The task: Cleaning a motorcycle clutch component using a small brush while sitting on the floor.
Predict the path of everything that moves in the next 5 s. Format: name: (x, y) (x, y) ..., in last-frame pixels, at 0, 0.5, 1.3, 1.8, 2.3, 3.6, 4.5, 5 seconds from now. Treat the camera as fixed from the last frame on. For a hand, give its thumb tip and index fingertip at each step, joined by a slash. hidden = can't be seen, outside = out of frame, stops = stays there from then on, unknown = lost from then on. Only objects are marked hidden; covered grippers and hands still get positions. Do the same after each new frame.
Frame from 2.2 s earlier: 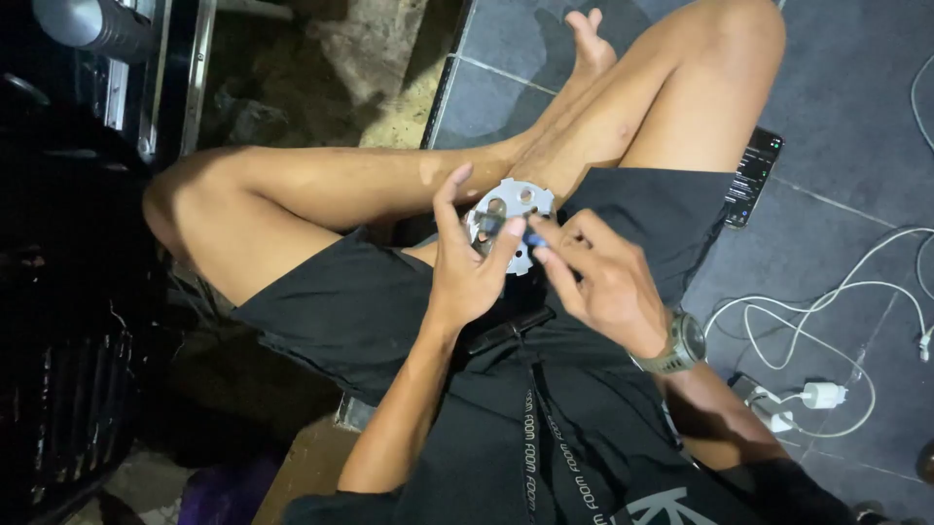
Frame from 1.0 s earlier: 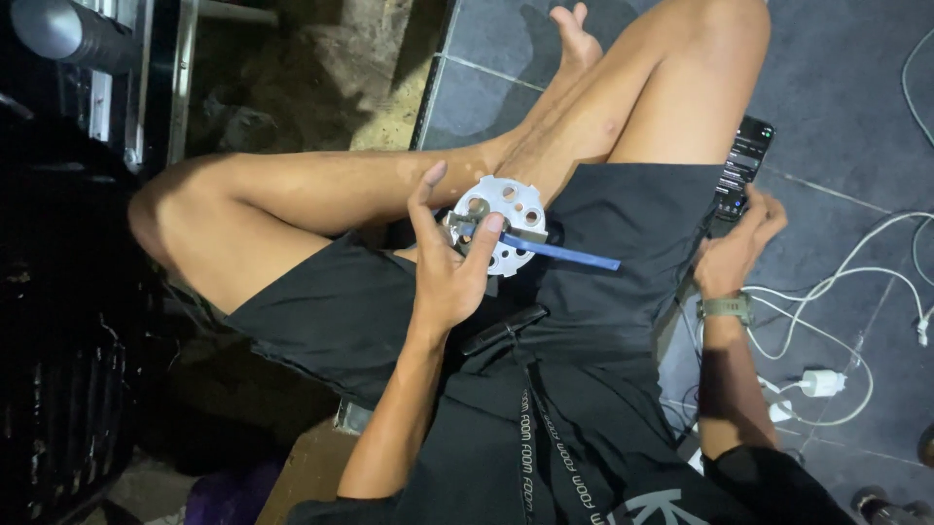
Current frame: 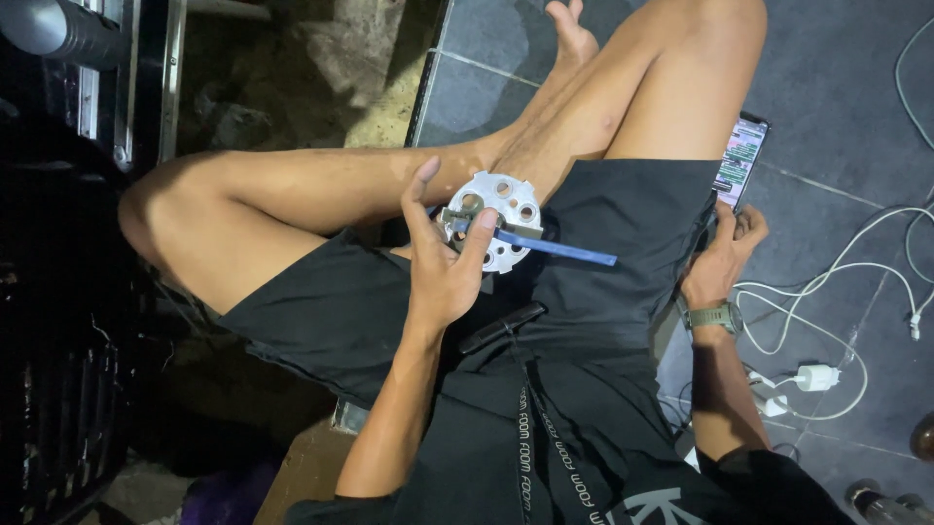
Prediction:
round perforated metal clutch plate: (492, 222) (492, 220) (493, 218) (491, 218) (491, 218) (455, 194) (428, 172) (413, 167)
small blue-handled brush: (533, 244) (533, 244) (537, 242) (534, 242) (534, 242) (495, 175) (461, 139) (438, 141)
left hand: (490, 221)/(436, 165) (490, 221)/(436, 164) (489, 220)/(436, 162) (488, 219)/(436, 163) (489, 218)/(435, 164) (445, 222)/(411, 146) (420, 187)/(385, 135) (411, 199)/(380, 141)
right hand: (698, 228)/(712, 202) (697, 235)/(713, 203) (707, 231)/(733, 180) (691, 202)/(744, 175) (698, 199)/(749, 177) (509, 189)/(496, 176) (479, 152)/(467, 132) (454, 154)/(434, 127)

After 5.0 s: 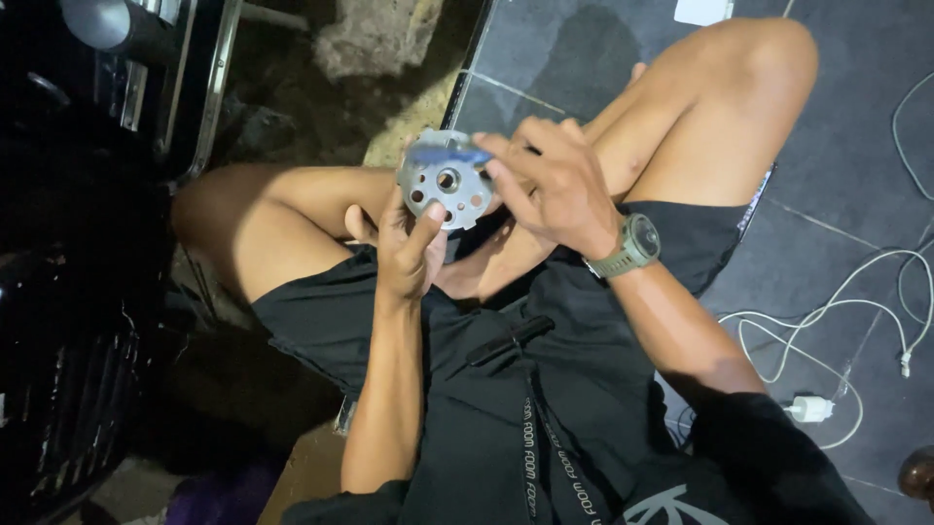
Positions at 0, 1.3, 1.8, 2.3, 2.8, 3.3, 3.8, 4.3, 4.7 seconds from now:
small blue-handled brush: (479, 156) (498, 163) (492, 178) (514, 148) (487, 187) (505, 162) (490, 181) (501, 158) (497, 170)
left hand: (442, 209)/(419, 153) (444, 217)/(443, 160) (430, 211)/(435, 160) (415, 200)/(440, 158) (400, 194)/(423, 159) (432, 204)/(431, 173) (437, 204)/(430, 168) (435, 202)/(434, 177) (434, 201)/(435, 178)
right hand: (493, 168)/(476, 143) (512, 171)/(494, 146) (508, 183)/(489, 161) (528, 160)/(512, 137) (501, 193)/(480, 171) (515, 173)/(497, 151) (507, 186)/(489, 163) (511, 169)/(494, 145) (507, 177)/(490, 155)

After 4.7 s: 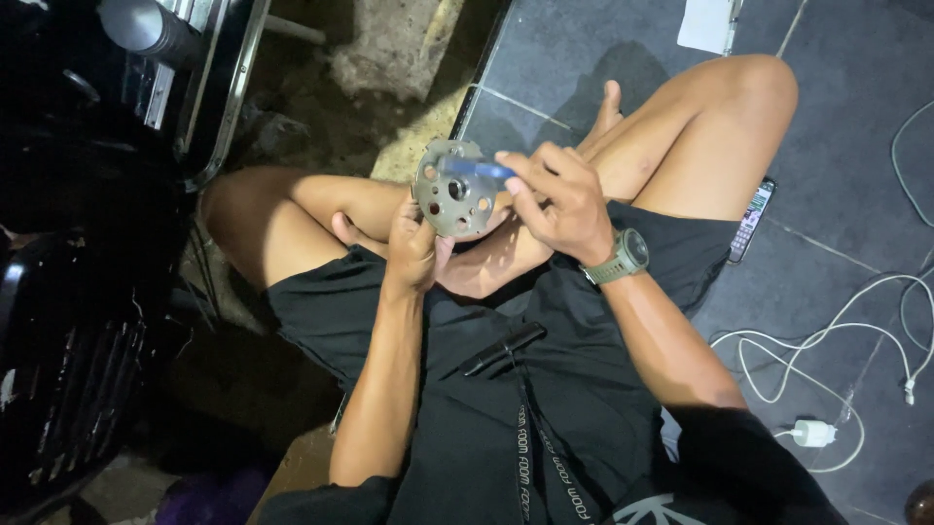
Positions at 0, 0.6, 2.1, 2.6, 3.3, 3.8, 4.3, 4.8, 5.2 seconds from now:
left hand: (443, 201)/(445, 179) (443, 200)/(450, 177) (453, 213)/(443, 163) (451, 218)/(440, 164) (444, 216)/(444, 184) (442, 206)/(448, 183) (446, 212)/(447, 183) (449, 211)/(454, 190) (443, 205)/(448, 188)
right hand: (515, 179)/(499, 158) (510, 182)/(496, 163) (513, 181)/(501, 160) (519, 172)/(507, 150) (518, 174)/(505, 154) (513, 175)/(507, 155) (518, 166)/(500, 143) (529, 157)/(482, 131) (542, 154)/(494, 127)

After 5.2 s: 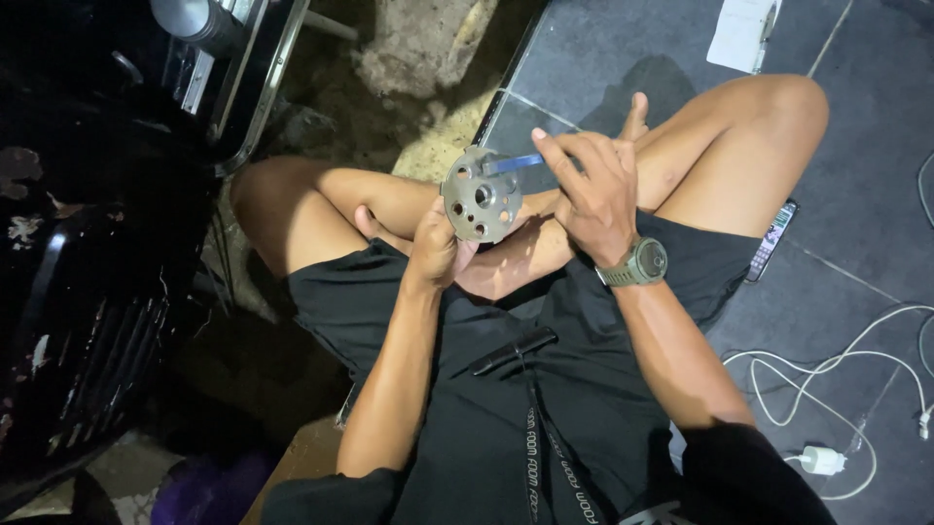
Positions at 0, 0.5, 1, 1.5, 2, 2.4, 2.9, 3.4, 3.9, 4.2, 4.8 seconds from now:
round perforated metal clutch plate: (483, 194) (484, 193) (485, 194) (473, 189) (478, 192) (479, 189) (472, 189) (471, 189) (482, 198) (484, 198) (501, 208)
small blue-handled brush: (537, 159) (532, 167) (530, 170) (492, 195) (498, 200) (501, 219) (502, 214) (507, 213) (502, 204) (503, 207) (518, 231)
left hand: (468, 205)/(475, 188) (471, 205)/(476, 186) (473, 203)/(480, 176) (491, 208)/(490, 186) (488, 199)/(490, 192) (497, 208)/(495, 188) (488, 200)/(482, 180) (487, 197)/(470, 166) (515, 213)/(496, 184) (516, 212)/(499, 187) (513, 226)/(509, 195)
right hand: (572, 159)/(528, 130) (558, 163)/(524, 139) (545, 168)/(525, 153) (508, 208)/(494, 188) (505, 227)/(488, 202) (512, 223)/(499, 207) (514, 219)/(505, 204) (521, 214)/(509, 203) (519, 211)/(510, 200) (519, 212)/(514, 204) (762, 284)/(791, 264)

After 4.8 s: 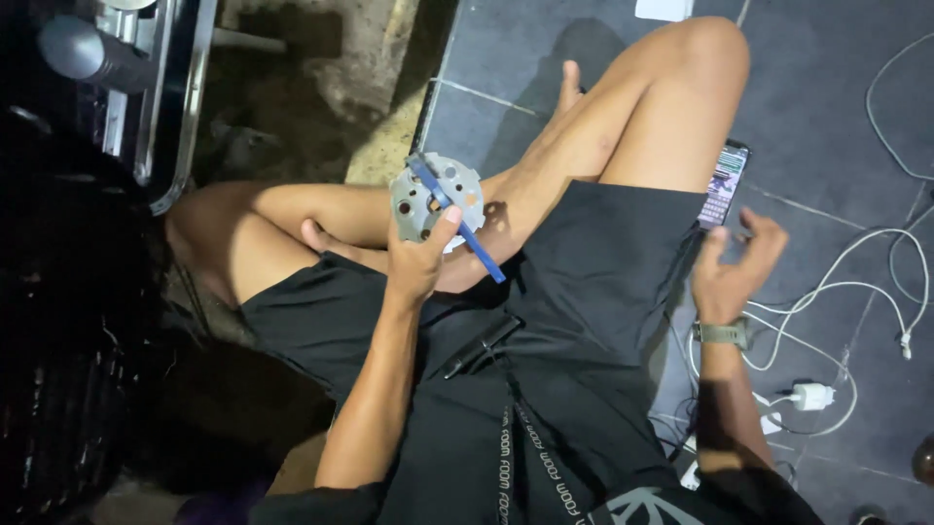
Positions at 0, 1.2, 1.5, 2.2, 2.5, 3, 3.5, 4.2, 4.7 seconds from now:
round perforated metal clutch plate: (436, 201) (422, 199) stops
small blue-handled brush: (458, 222) (444, 218) stops
left hand: (452, 218)/(444, 187) (450, 213)/(421, 176) (450, 212)/(423, 177) (447, 215)/(419, 182) (446, 215)/(416, 179) (448, 213)/(418, 177) (449, 213)/(415, 174) (433, 216)/(422, 182) (446, 211)/(417, 177)
right hand: (719, 233)/(744, 210) (686, 243)/(708, 201) (683, 244)/(715, 202) (688, 228)/(719, 201) (688, 227)/(717, 200) (686, 229)/(725, 205) (687, 226)/(727, 202) (718, 214)/(766, 194) (691, 236)/(722, 213)

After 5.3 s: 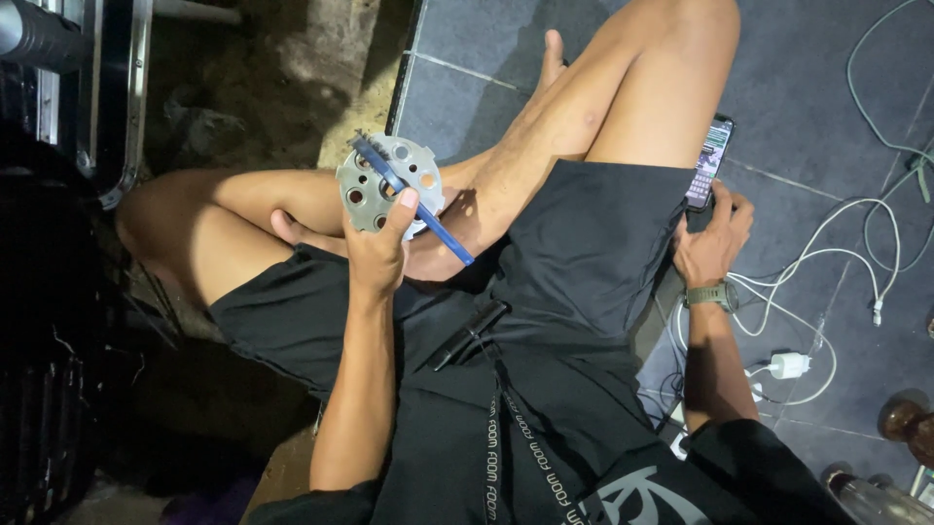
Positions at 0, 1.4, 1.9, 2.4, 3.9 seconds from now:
round perforated metal clutch plate: (388, 185) (393, 182) (351, 154) (339, 142) (354, 147)
small blue-handled brush: (414, 203) (420, 200) (391, 150) (409, 123) (416, 128)
left hand: (424, 200)/(391, 162) (427, 196)/(389, 158) (382, 156)/(345, 130) (306, 149)/(333, 105) (296, 150)/(338, 127)
right hand: (678, 207)/(712, 180) (456, 258)/(451, 201) (439, 171)/(392, 136) (430, 141)/(406, 116) (434, 138)/(413, 123)

